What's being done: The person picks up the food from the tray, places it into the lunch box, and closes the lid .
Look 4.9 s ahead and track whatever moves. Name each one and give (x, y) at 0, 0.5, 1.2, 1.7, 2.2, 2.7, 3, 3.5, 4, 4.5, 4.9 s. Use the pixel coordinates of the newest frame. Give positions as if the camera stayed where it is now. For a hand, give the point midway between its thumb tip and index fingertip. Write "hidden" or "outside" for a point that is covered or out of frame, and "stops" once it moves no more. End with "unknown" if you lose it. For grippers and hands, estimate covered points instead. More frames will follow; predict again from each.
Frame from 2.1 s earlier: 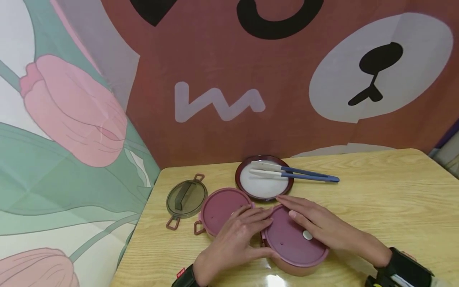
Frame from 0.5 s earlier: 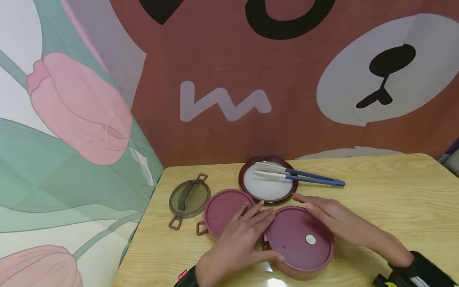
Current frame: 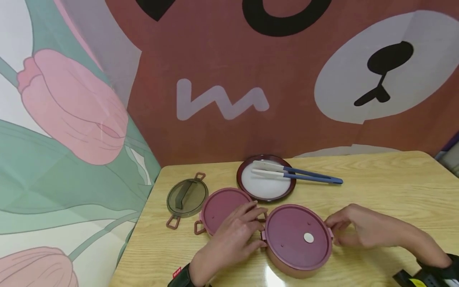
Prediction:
pink lidded lunch box tier with side tabs: (298, 241) (298, 240) (296, 230) (270, 213) (240, 205) (227, 205) (224, 206) (236, 205) (253, 210) stops
pink lidded lunch box base with loop latches: (225, 214) (225, 214) (225, 214) (225, 214) (225, 214) (225, 214) (225, 214) (234, 231) (252, 236) stops
left hand: (268, 238) (267, 238) (261, 225) (238, 208) (212, 202) (201, 202) (198, 205) (210, 205) (225, 211) (223, 219) (229, 228)
right hand: (331, 240) (332, 238) (330, 227) (303, 210) (272, 203) (259, 200) (256, 200) (270, 203) (286, 207) (291, 209) (282, 217)

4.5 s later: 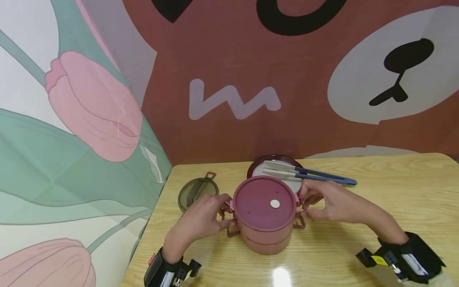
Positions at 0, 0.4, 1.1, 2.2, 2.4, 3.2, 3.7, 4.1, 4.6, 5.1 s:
pink lidded lunch box tier with side tabs: (265, 210) (265, 210) (266, 210) (269, 214) (270, 214) (273, 217) stops
pink lidded lunch box base with loop latches: (266, 236) (266, 237) (266, 237) (269, 241) (271, 244) stops
smoky transparent lid with handle: (198, 195) (198, 195) (198, 195) (198, 195) (198, 195) (203, 195) (204, 196) (208, 192) (224, 184) (246, 192)
left hand: (234, 218) (240, 227) (238, 227) (241, 227) (241, 228) (197, 188) (197, 192) (202, 188) (212, 179) (228, 184)
right hand: (304, 210) (294, 218) (295, 218) (298, 227) (297, 227) (301, 200) (300, 199) (298, 197) (298, 195) (300, 190)

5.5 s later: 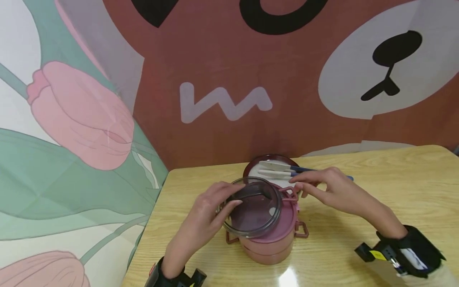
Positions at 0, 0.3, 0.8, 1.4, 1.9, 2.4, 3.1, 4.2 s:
pink lidded lunch box tier with side tabs: (266, 219) (266, 219) (266, 219) (266, 219) (266, 219) (266, 219) (266, 219) (294, 238)
pink lidded lunch box base with loop latches: (267, 247) (267, 247) (267, 247) (267, 247) (267, 247) (267, 247) (267, 247) (293, 270)
smoky transparent lid with handle: (250, 206) (260, 208) (265, 209) (264, 210) (263, 210) (264, 209) (264, 209) (293, 227)
left hand: (245, 196) (256, 197) (261, 199) (236, 208) (234, 218) (236, 219) (236, 219) (258, 237)
right hand: (297, 185) (299, 186) (299, 203) (298, 209) (296, 211) (297, 213) (297, 213) (335, 234)

